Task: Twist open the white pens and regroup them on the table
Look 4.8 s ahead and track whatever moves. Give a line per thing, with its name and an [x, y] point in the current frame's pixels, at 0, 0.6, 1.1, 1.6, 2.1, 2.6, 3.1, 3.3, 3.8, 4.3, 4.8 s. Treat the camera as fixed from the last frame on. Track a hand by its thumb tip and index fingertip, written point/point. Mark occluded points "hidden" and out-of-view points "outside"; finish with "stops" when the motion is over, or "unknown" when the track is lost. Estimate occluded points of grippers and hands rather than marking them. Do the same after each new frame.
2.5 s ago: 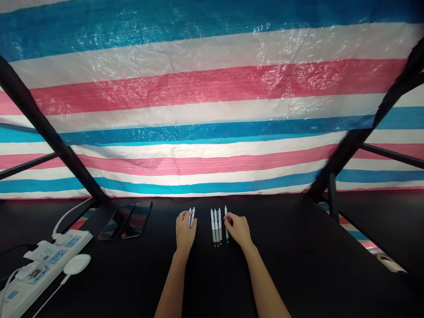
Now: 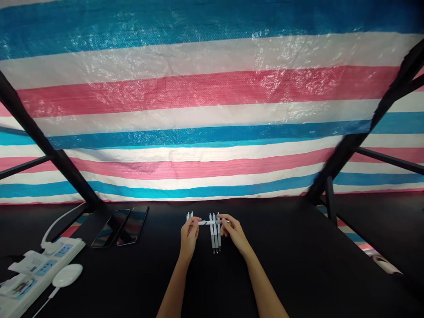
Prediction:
left hand: [198, 218]/[202, 222] [199, 219]/[203, 224] [201, 219]/[201, 221] [201, 220]/[201, 227] [200, 220]/[200, 224] [198, 220]/[198, 219] [190, 217]/[191, 228] [186, 216]/[188, 228] [184, 216]/[186, 227] [187, 216]/[189, 228] [189, 216]/[191, 227]
right hand: [221, 218]/[215, 217] [219, 220]/[215, 215] [219, 219]/[214, 220] [222, 218]/[218, 217] [224, 216]/[219, 217] [225, 216]/[221, 217] [223, 218]/[219, 219] [226, 217]/[223, 217] [230, 217]/[227, 216] [222, 218]/[220, 218] [218, 224]/[220, 223]

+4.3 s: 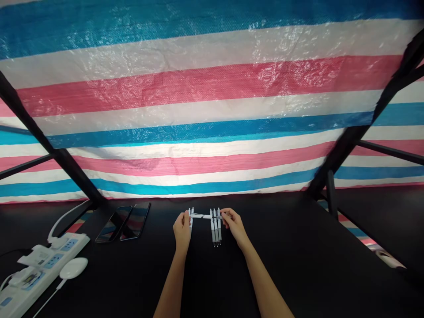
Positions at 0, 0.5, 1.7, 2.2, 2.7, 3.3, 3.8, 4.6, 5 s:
left hand: [188, 211]/[190, 223] [189, 211]/[191, 222] [194, 212]/[196, 215] [195, 213]/[195, 210] [196, 213]/[196, 210] [194, 212]/[196, 211] [194, 212]/[193, 209] [195, 215]/[195, 209] [198, 216]/[197, 212]
right hand: [222, 213]/[220, 213] [218, 219]/[220, 218] [221, 212]/[222, 222] [224, 209]/[225, 224] [223, 210]/[225, 225] [222, 211]/[223, 224] [222, 211]/[224, 224] [221, 213]/[229, 228] [221, 213]/[232, 231]

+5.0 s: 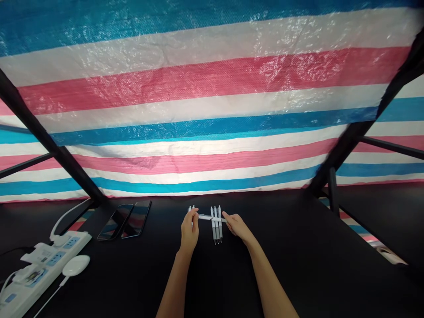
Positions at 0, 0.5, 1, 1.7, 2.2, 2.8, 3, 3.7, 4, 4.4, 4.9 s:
white pen with grey grip: [211, 218] [207, 217] [204, 228] [198, 225] [197, 225] [198, 225] [198, 225] [188, 219] [194, 217] [195, 221] [195, 222]
left hand: [198, 214]/[198, 210] [203, 212]/[193, 199] [202, 212]/[200, 202] [193, 209]/[189, 200] [194, 209]/[189, 201] [198, 210]/[192, 200] [197, 210]/[190, 200] [192, 213]/[188, 209] [196, 215]/[198, 209] stops
right hand: [222, 211]/[233, 229] [215, 214]/[217, 234] [231, 203]/[225, 216] [232, 203]/[226, 216] [231, 204]/[226, 216] [230, 204]/[226, 217] [230, 204]/[226, 216] [224, 208]/[223, 220] [223, 209]/[221, 221] [222, 211]/[220, 222] [220, 216]/[221, 222]

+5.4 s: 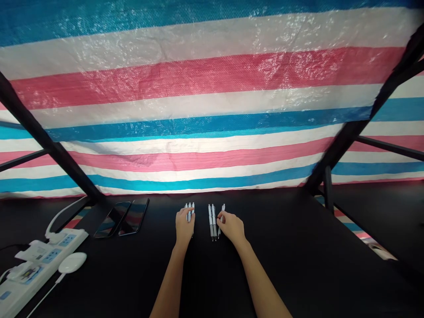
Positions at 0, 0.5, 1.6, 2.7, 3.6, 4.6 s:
white pen with grey grip: [221, 221] [221, 217] [210, 212] [213, 213] [212, 211] [212, 209]
left hand: [192, 213]/[195, 209] [199, 212]/[197, 200] [198, 210]/[200, 216] [204, 213]/[206, 208] [201, 209]/[199, 222] [199, 209]/[200, 209]
right hand: [221, 219]/[219, 220] [221, 215]/[215, 212] [222, 206]/[219, 212] [222, 206]/[221, 201] [223, 205]/[219, 205] [226, 204]/[222, 205]

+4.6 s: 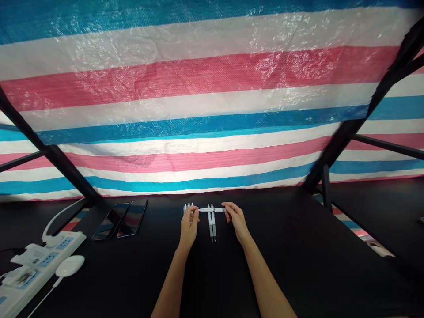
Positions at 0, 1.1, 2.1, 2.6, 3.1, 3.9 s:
white pen with grey grip: [211, 209] [212, 210] [211, 211] [207, 211] [202, 208] [206, 211]
left hand: [197, 210]/[199, 209] [199, 211]/[200, 211] [197, 210]/[199, 220] [189, 208]/[192, 220] [182, 210]/[184, 220] [189, 209]/[190, 221]

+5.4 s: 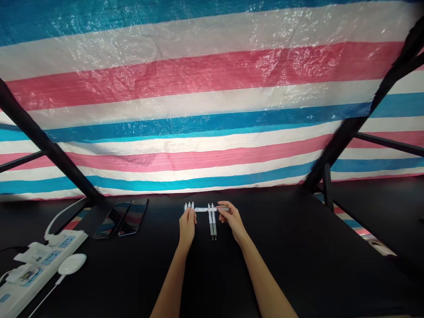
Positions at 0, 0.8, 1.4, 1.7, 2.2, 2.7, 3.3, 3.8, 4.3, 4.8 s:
left hand: [192, 208]/[194, 219] [199, 211]/[200, 209] [198, 210]/[198, 210] [197, 209]/[197, 210] [200, 212]/[196, 207] [199, 210]/[195, 207] [198, 210]/[195, 207] [198, 210]/[197, 207] stops

